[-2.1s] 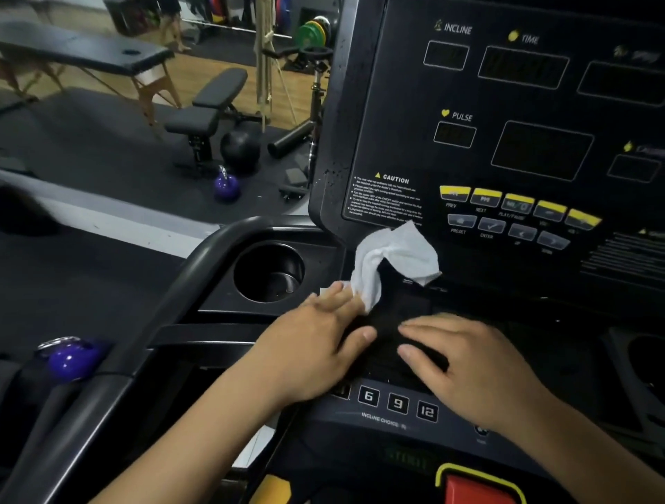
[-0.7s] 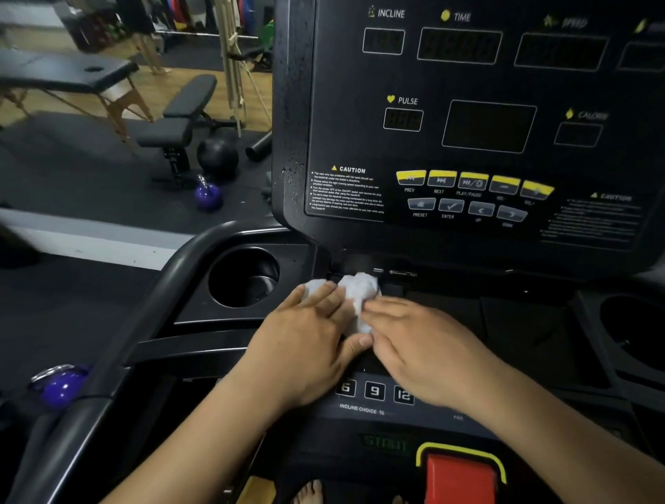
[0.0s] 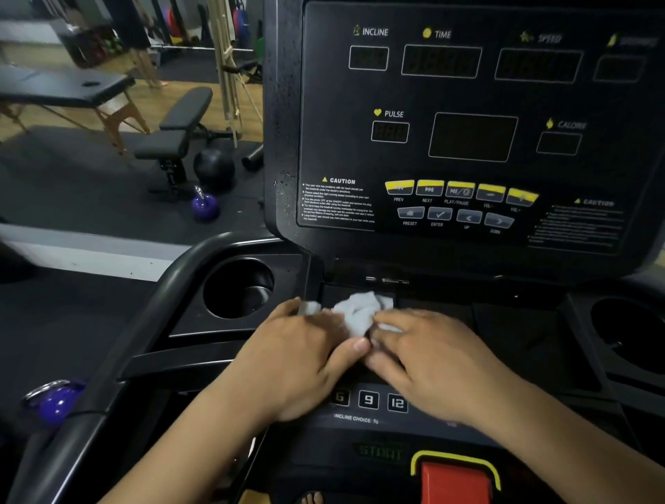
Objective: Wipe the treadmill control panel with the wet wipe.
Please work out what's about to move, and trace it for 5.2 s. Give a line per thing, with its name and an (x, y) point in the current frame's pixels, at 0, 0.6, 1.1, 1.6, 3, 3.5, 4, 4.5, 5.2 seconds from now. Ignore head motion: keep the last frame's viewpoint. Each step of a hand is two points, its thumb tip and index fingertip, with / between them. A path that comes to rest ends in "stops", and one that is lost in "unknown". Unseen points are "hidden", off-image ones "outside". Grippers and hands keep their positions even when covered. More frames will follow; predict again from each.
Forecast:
white wet wipe: (357, 312) (362, 309) (361, 301) (356, 298) (354, 303) (347, 312) (338, 318) (365, 308) (355, 311)
left hand: (367, 338)/(358, 334) (366, 336)/(363, 322) (369, 340)/(367, 309) (360, 321)/(360, 298) (365, 327)/(343, 318) (352, 336)/(348, 329) (323, 310)/(329, 297) (335, 266)/(328, 274) (347, 343)/(359, 320)
right hand: (360, 350)/(369, 343) (380, 353)/(368, 326) (368, 342)/(365, 303) (357, 329)/(356, 315) (376, 331)/(367, 303) (368, 345)/(349, 332) (360, 300)/(343, 295) (396, 274)/(386, 263) (367, 360)/(351, 319)

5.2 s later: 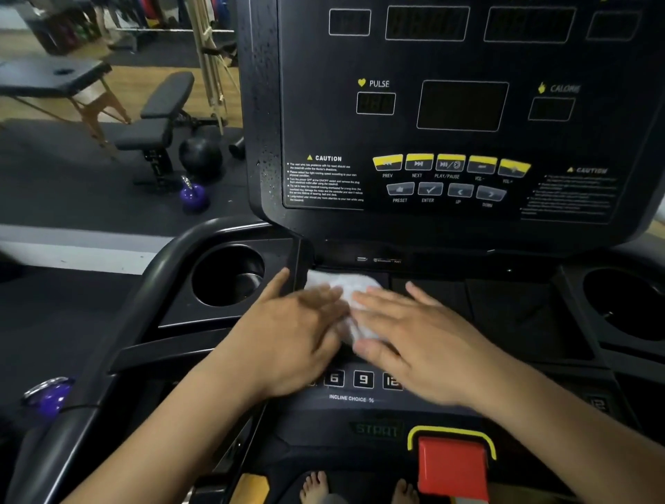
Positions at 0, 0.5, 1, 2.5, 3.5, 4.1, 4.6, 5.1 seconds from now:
white wet wipe: (346, 293) (348, 289) (400, 327) (427, 311) (426, 305) (429, 295) (435, 293) (419, 282)
left hand: (339, 325)/(351, 302) (351, 316)/(352, 305) (398, 365)/(398, 326) (418, 354)/(400, 331) (439, 337)/(424, 292) (460, 356)/(447, 315) (449, 325)/(431, 297) (422, 327)/(414, 310)
right hand: (359, 341)/(343, 301) (351, 328)/(345, 304) (432, 363)/(402, 339) (436, 345)/(417, 314) (432, 329)/(422, 297) (441, 315)/(429, 289) (439, 320)/(431, 306) (409, 301)/(400, 289)

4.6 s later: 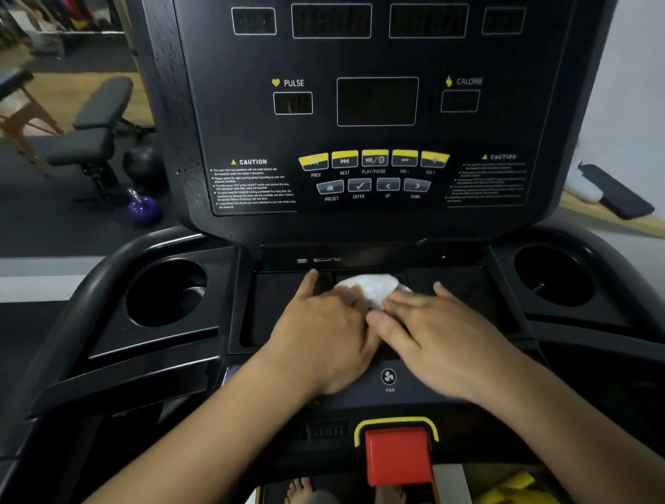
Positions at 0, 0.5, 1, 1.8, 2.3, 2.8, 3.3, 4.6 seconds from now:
white wet wipe: (372, 288) (357, 278) (346, 278) (388, 295) (395, 284) (392, 299) (403, 275) (458, 289)
left hand: (383, 318)/(373, 291) (361, 323)/(357, 306) (342, 316)/(350, 294) (402, 325)/(398, 307) (423, 310)/(411, 281) (398, 312)/(399, 307) (363, 269)/(375, 273) (457, 325)/(438, 314)
right hand: (372, 315)/(373, 300) (344, 299)/(342, 287) (331, 306)/(324, 307) (432, 318)/(407, 301) (464, 297)/(437, 287) (452, 308)/(422, 294) (425, 283)/(420, 277) (470, 328)/(448, 305)

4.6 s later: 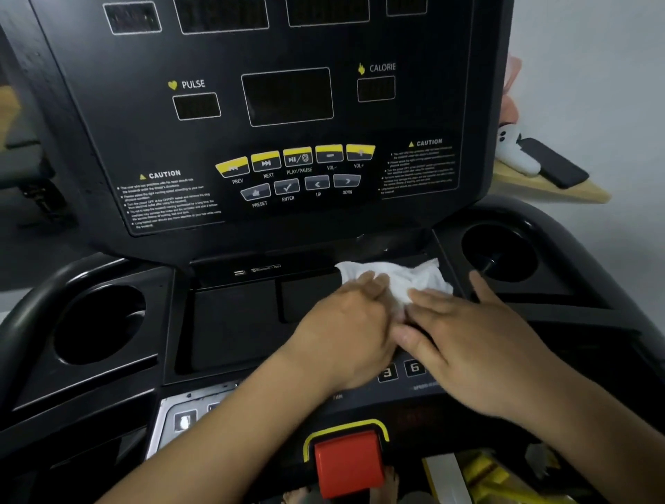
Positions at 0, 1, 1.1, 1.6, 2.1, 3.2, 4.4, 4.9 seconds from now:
white wet wipe: (398, 283) (404, 283) (403, 281) (388, 274) (395, 272) (402, 270) (410, 273) (400, 310)
left hand: (398, 320)/(386, 308) (402, 315)/(388, 308) (404, 313)/(393, 302) (391, 314)/(395, 295) (403, 317)/(409, 294) (416, 310)/(407, 280) (416, 306)/(415, 282) (404, 344)/(406, 327)
right hand: (402, 325)/(393, 298) (406, 322)/(397, 314) (402, 307)/(398, 309) (398, 312)/(390, 272) (390, 306)/(387, 274) (422, 301)/(402, 264) (416, 308)/(412, 267) (418, 351)/(406, 308)

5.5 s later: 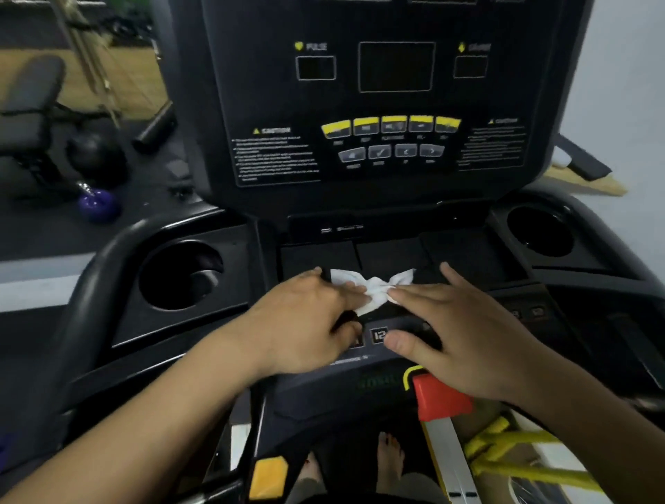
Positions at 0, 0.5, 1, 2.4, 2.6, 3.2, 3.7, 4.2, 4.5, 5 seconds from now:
white wet wipe: (374, 289) (269, 318) (290, 331) (303, 348) (309, 403) (321, 374) (346, 345) (295, 362) (272, 389) (248, 379)
left hand: (365, 321)/(377, 296) (263, 368)/(276, 347) (299, 370)/(296, 353) (296, 382)/(294, 330) (290, 464)/(291, 404) (341, 439)/(321, 372) (373, 400)/(346, 333) (320, 410)/(306, 343) (290, 462)/(277, 389) (240, 414)/(258, 422)
right hand: (389, 337)/(377, 279) (279, 390)/(274, 303) (314, 409)/(300, 319) (323, 413)/(317, 338) outside/(333, 416) (359, 449)/(350, 373) (374, 403)/(367, 327) (313, 426)/(304, 347) (300, 444)/(282, 362) (275, 421)/(262, 365)

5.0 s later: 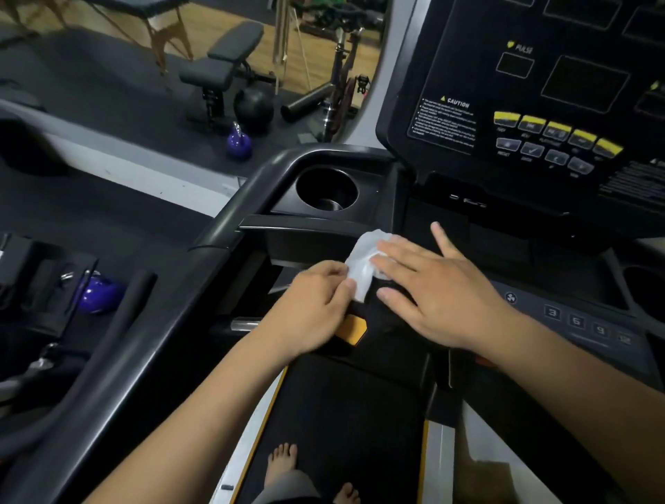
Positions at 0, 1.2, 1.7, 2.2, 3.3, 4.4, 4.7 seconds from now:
white wet wipe: (366, 261) (408, 274) (432, 289) (445, 289) (533, 310) (585, 315) (585, 354)
left hand: (351, 280)/(353, 299) (395, 305)/(408, 285) (404, 311)/(426, 297) (421, 337)/(446, 304) (540, 373)/(543, 310) (583, 389)/(605, 333) (589, 447)/(619, 377)
right hand: (380, 289)/(375, 261) (406, 344)/(415, 304) (435, 368)/(439, 329) (466, 331)/(470, 304) (547, 347)/(551, 318) (601, 355)/(611, 336) (621, 412)/(627, 386)

